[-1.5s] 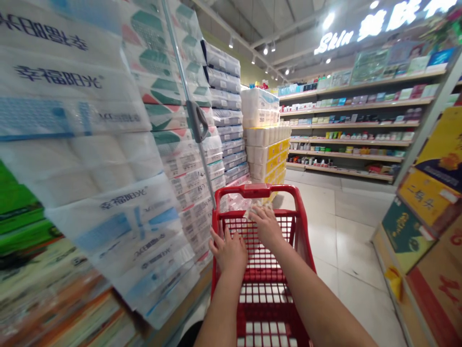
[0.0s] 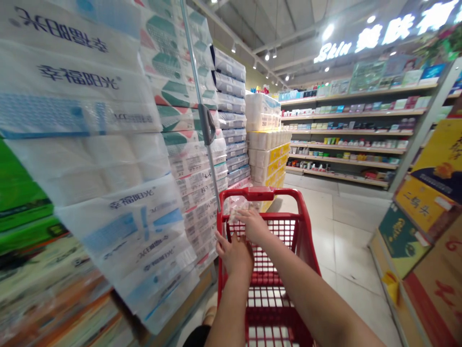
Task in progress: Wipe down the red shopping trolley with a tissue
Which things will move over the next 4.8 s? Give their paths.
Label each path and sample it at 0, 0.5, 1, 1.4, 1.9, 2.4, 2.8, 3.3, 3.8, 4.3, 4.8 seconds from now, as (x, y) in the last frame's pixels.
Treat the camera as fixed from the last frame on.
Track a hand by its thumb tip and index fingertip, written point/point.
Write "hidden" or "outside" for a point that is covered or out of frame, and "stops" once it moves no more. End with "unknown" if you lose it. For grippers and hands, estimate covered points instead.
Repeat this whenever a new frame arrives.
crumpled white tissue: (238, 211) (281, 210) (282, 207) (280, 209) (284, 208) (281, 208) (280, 207) (285, 206) (263, 217) (268, 231) (278, 252)
red hinged mesh panel of the trolley: (262, 250) (262, 250) (262, 250) (261, 248) (262, 248) (262, 249) (262, 253) (264, 255) (266, 258) (266, 262) (269, 277)
left hand: (244, 243)/(242, 236) (247, 242)/(244, 237) (246, 242)/(239, 229) (249, 251)/(245, 239) (248, 248)/(245, 237) (245, 243)/(239, 234) (246, 238)/(240, 235) (244, 233)/(240, 235) (244, 231)/(241, 233) (245, 231)/(242, 234) (251, 241)/(246, 239)
right hand: (248, 228)/(237, 217) (281, 224)/(273, 211) (279, 225)/(269, 209) (281, 226)/(271, 211) (283, 225)/(274, 210) (281, 225)/(271, 210) (281, 223)/(271, 209) (282, 221)/(273, 207) (265, 231)/(255, 230) (265, 253)/(257, 243) (269, 273)/(265, 269)

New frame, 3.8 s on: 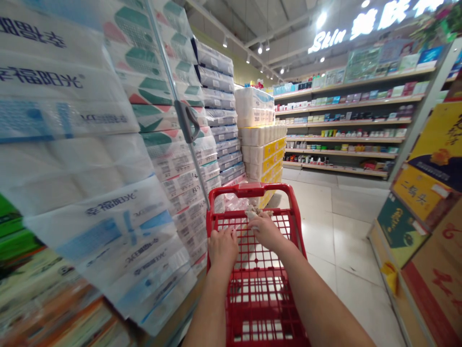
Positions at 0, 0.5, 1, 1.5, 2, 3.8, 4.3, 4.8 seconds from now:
crumpled white tissue: (254, 216) (260, 229) (269, 250) (269, 255) (248, 249) (258, 252) (258, 252) (252, 243)
red hinged mesh panel of the trolley: (254, 259) (254, 263) (255, 278) (257, 290) (256, 285) (259, 287) (254, 284) (252, 281)
left hand: (234, 231)/(232, 233) (235, 231)/(234, 234) (241, 241)/(237, 239) (250, 282)/(249, 277) (246, 276)/(248, 277) (249, 280)/(248, 280) stops
right hand: (256, 230)/(246, 230) (256, 253)/(248, 242) (260, 273)/(257, 269) (259, 281)/(253, 270) (256, 264)/(244, 247) unknown

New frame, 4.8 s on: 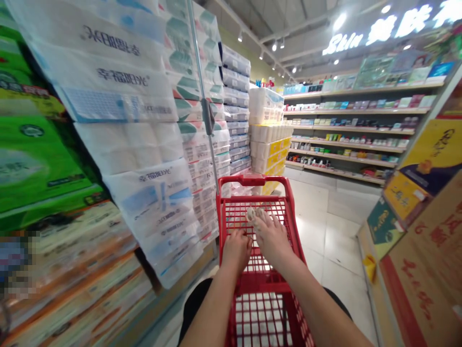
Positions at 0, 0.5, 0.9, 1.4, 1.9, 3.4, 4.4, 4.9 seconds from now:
crumpled white tissue: (256, 217) (253, 209) (247, 208) (260, 217) (264, 220) (267, 218) (258, 221) (254, 207)
left hand: (251, 240)/(250, 243) (251, 241)/(251, 241) (250, 242)/(251, 241) (251, 240)/(253, 240) (250, 239)/(252, 239) (251, 241)/(252, 239) (249, 225)/(244, 218) (245, 227)/(245, 224)
right hand: (261, 239)/(255, 220) (260, 215)/(251, 206) (251, 218)/(243, 213) (268, 229)/(257, 221) (270, 232)/(259, 224) (271, 232)/(262, 220) (267, 235)/(256, 225) (256, 215)/(254, 199)

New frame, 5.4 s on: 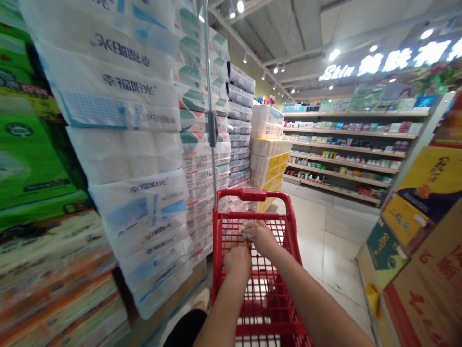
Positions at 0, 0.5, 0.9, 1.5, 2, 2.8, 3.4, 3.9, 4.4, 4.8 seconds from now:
crumpled white tissue: (264, 228) (272, 231) (264, 236) (263, 251) (270, 253) (261, 258) (254, 262) (254, 260) (280, 242) (270, 247)

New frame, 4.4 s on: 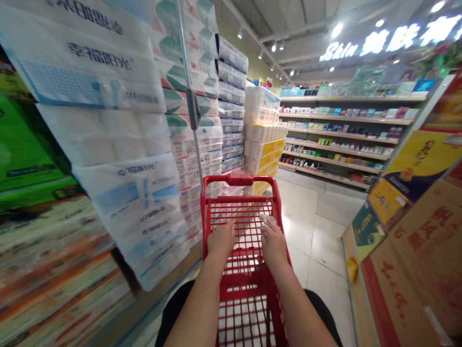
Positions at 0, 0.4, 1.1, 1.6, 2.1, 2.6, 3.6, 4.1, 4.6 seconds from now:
crumpled white tissue: (266, 223) (257, 227) (261, 228) (242, 243) (255, 233) (248, 237) (252, 237) (254, 234) (249, 239)
left hand: (233, 226)/(234, 223) (233, 226)/(233, 223) (234, 230)/(235, 225) (233, 231)/(234, 229) (233, 231)/(233, 230) stops
right hand: (261, 237)/(253, 231) (260, 239)/(252, 227) (262, 238)/(254, 224) (255, 249)/(243, 234) (260, 244)/(253, 226) (258, 245)/(249, 229) (259, 245)/(248, 232) (261, 242)/(251, 230) (257, 243)/(247, 233)

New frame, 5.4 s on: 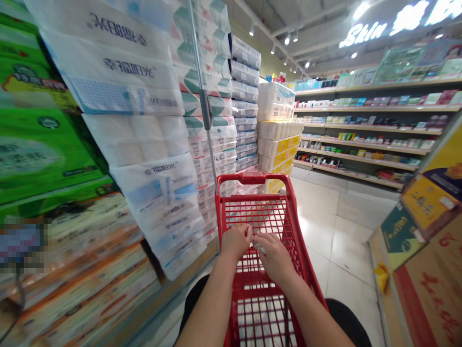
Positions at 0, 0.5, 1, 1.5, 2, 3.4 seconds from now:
crumpled white tissue: (258, 244) (273, 228) (257, 241) (260, 241) (257, 244) (261, 240)
right hand: (270, 245)/(257, 236) (275, 239)/(267, 226) (267, 246)/(256, 234) (262, 251)/(252, 240) (264, 252)/(254, 239) (268, 249)/(257, 236)

